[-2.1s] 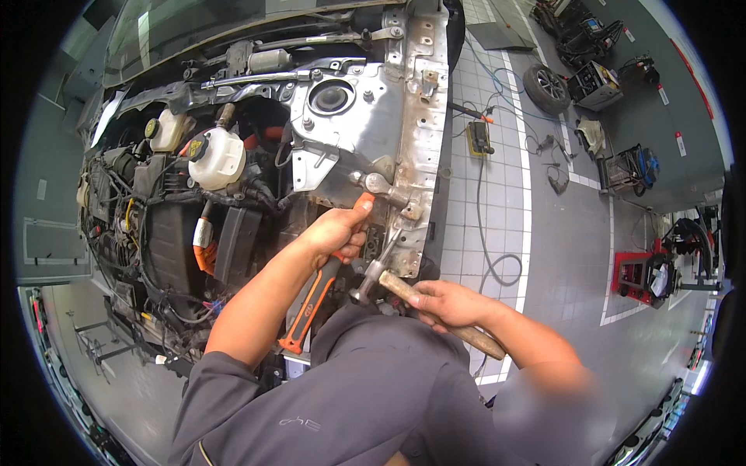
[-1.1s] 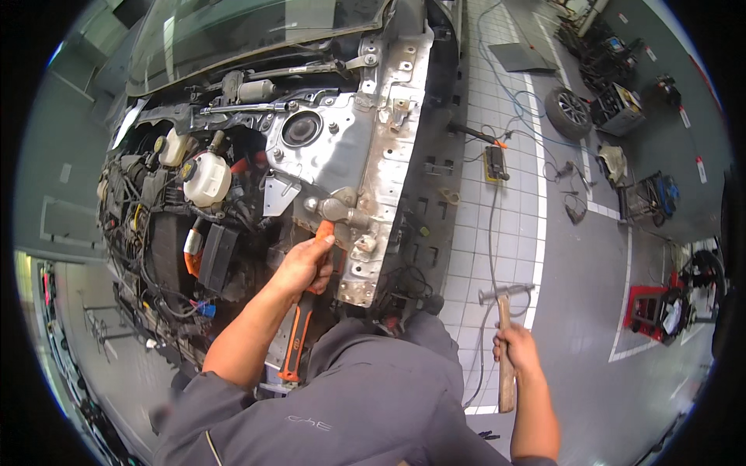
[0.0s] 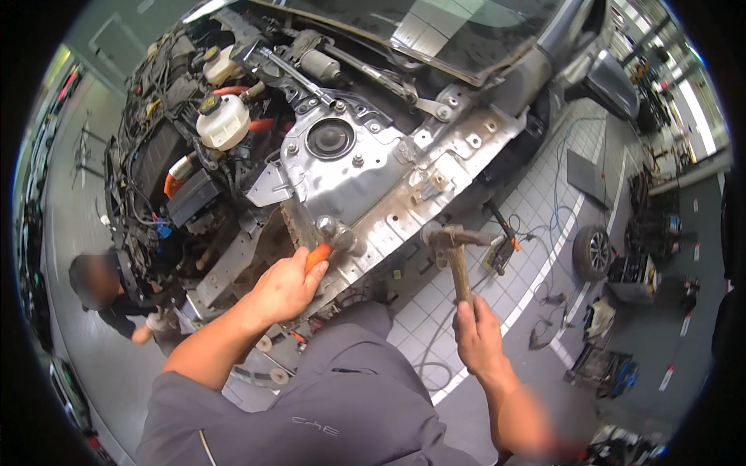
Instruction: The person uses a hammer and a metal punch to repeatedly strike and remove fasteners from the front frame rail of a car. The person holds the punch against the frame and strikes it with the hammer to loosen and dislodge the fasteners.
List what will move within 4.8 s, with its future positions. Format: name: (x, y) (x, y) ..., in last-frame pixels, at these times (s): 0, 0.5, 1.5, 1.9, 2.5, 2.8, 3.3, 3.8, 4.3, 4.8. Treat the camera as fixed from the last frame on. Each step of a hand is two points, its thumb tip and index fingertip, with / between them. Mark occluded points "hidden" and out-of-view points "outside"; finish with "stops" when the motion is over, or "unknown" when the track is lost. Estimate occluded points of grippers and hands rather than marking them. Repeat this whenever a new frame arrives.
orange-handled ball-peen hammer: (301, 283) (311, 299) (335, 308) (346, 308) (377, 275) (375, 264) (371, 242) stops
wooden-handled body hammer: (463, 291) (490, 183) (474, 207) (474, 222) (506, 202) (498, 197) (506, 193) (510, 192) (545, 153) (558, 165)
left hand: (324, 266)/(305, 270) (330, 272)/(316, 282) (344, 276)/(335, 287) (358, 274)/(357, 288) (381, 208)/(393, 239) (397, 228)/(378, 243) (393, 238)/(369, 233) (391, 239)/(366, 228) stops
right hand: (461, 309)/(461, 310) (495, 205)/(491, 215) (480, 219)/(485, 224) (471, 234)/(482, 242) (513, 192)/(499, 223) (506, 193)/(494, 223) (515, 184)/(503, 215) (518, 186)/(508, 215) (552, 161)/(534, 183) (546, 174)/(530, 191)

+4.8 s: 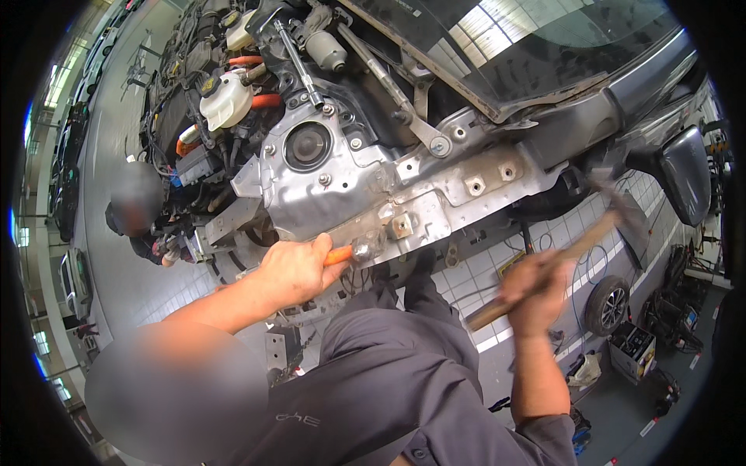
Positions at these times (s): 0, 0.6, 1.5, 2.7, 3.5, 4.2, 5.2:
orange-handled ball-peen hammer: (319, 260) (318, 260) (316, 252) (316, 318) (369, 336) (369, 330) (358, 330)
wooden-handled body hammer: (562, 262) (511, 256) (475, 262) (456, 284) (485, 267) (539, 265) (462, 270)
left hand: (340, 268)/(320, 251) (337, 268)/(318, 251) (340, 255)/(318, 244) (285, 227)/(297, 247) (346, 252)/(365, 275) (348, 246)/(365, 271) (348, 243)/(360, 267)
right hand: (539, 267)/(513, 275) (501, 258)/(485, 279) (469, 269)/(463, 287) (462, 275)/(442, 284) (491, 280)/(476, 282) (517, 275)/(505, 280) (455, 286)/(456, 291)

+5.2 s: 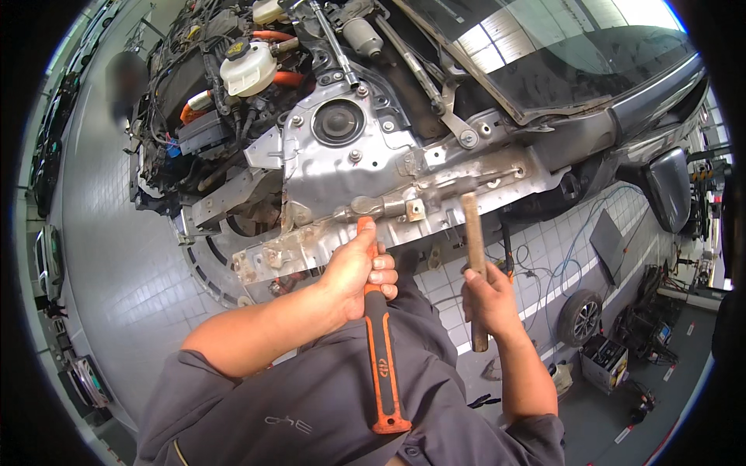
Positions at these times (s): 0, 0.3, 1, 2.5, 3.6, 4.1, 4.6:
orange-handled ball-peen hammer: (377, 312) (333, 307) (213, 278) (295, 276) (342, 279) (321, 291) (311, 274)
wooden-handled body hammer: (476, 256) (512, 268) (383, 294) (482, 314) (497, 255) (488, 255) (427, 310)
left hand: (371, 222)/(382, 248) (350, 223)/(353, 245) (220, 207)/(227, 221) (337, 235)/(334, 245) (365, 266)/(347, 263) (352, 274)/(341, 272) (341, 255)/(330, 259)
right hand: (469, 271)/(468, 277) (481, 293)/(487, 280) (365, 307)/(387, 304) (468, 328)/(477, 310) (480, 266)/(490, 261) (482, 259)/(480, 260) (426, 298)/(418, 304)

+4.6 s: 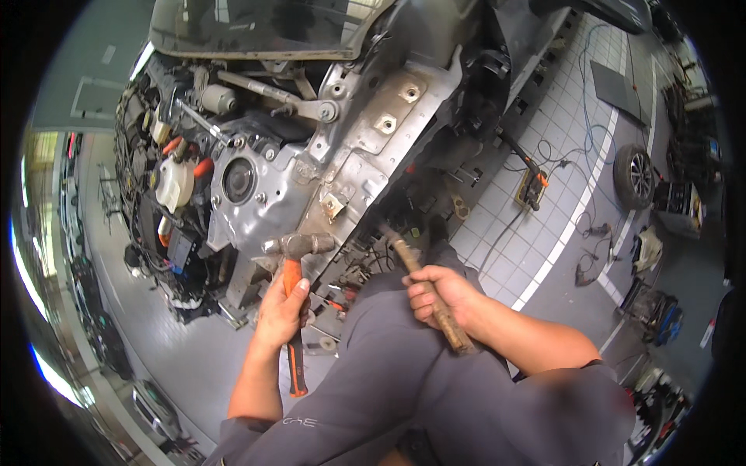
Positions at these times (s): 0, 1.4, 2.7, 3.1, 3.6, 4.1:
orange-handled ball-peen hammer: (293, 309) (300, 308) (336, 338) (358, 315) (348, 311) (359, 303)
wooden-handled body hammer: (423, 283) (379, 278) (430, 274) (485, 271) (489, 246) (445, 234)
left hand: (306, 281)/(304, 288) (320, 285)/(313, 285) (357, 328)/(350, 324) (387, 279)/(379, 293) (358, 253)/(355, 271) (364, 243)/(363, 258)
right hand: (415, 272)/(411, 281) (370, 272)/(367, 268) (430, 278)/(426, 276) (480, 286)/(480, 277) (481, 273)/(491, 266) (444, 254)/(460, 239)

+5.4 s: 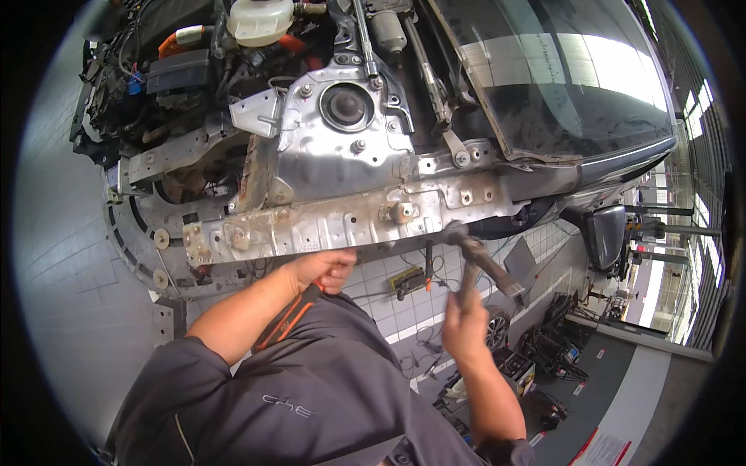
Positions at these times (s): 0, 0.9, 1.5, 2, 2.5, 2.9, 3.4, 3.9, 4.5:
orange-handled ball-peen hammer: (311, 292) (294, 301) (306, 300) (326, 299) (331, 302) (326, 309) (306, 312) (289, 322) (303, 323)
wooden-handled body hammer: (469, 289) (437, 289) (437, 281) (444, 274) (457, 275) (442, 283) (456, 262) (388, 264) (404, 240)
left hand: (355, 254)/(343, 263) (339, 262)/(326, 270) (349, 265)/(345, 267) (356, 263)/(354, 263) (357, 267)/(353, 266) (345, 263)/(341, 262) (328, 277)/(323, 275) (312, 292)/(307, 291) (317, 289)/(314, 287)
right hand: (466, 297)/(476, 297) (422, 304)/(433, 310) (429, 296)/(437, 299) (446, 291)/(451, 297) (459, 294)/(460, 297) (442, 282)/(450, 295) (444, 285)/(442, 288) (387, 278)/(399, 272) (410, 270)/(418, 261)

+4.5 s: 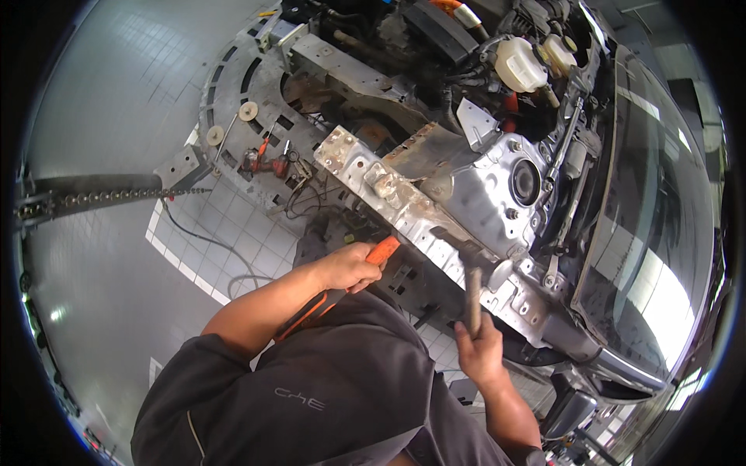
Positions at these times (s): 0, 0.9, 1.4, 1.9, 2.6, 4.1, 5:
orange-handled ball-peen hammer: (339, 289) (348, 287) (340, 285) (343, 282) (315, 269) (307, 257) (297, 256)
wooden-handled body hammer: (473, 301) (496, 320) (477, 295) (465, 297) (437, 290) (455, 292) (430, 267)
left hand: (380, 276)/(377, 272) (383, 277)/(380, 277) (373, 277)/(369, 278) (377, 272)/(375, 271) (354, 247)/(351, 246) (334, 244)/(333, 244) (328, 242)/(326, 242)
right hand: (459, 325)/(468, 323) (483, 326)/(488, 327) (468, 318)/(480, 321) (453, 320)/(466, 321) (428, 310)/(440, 302) (428, 310)/(442, 309) (409, 289)/(421, 283)

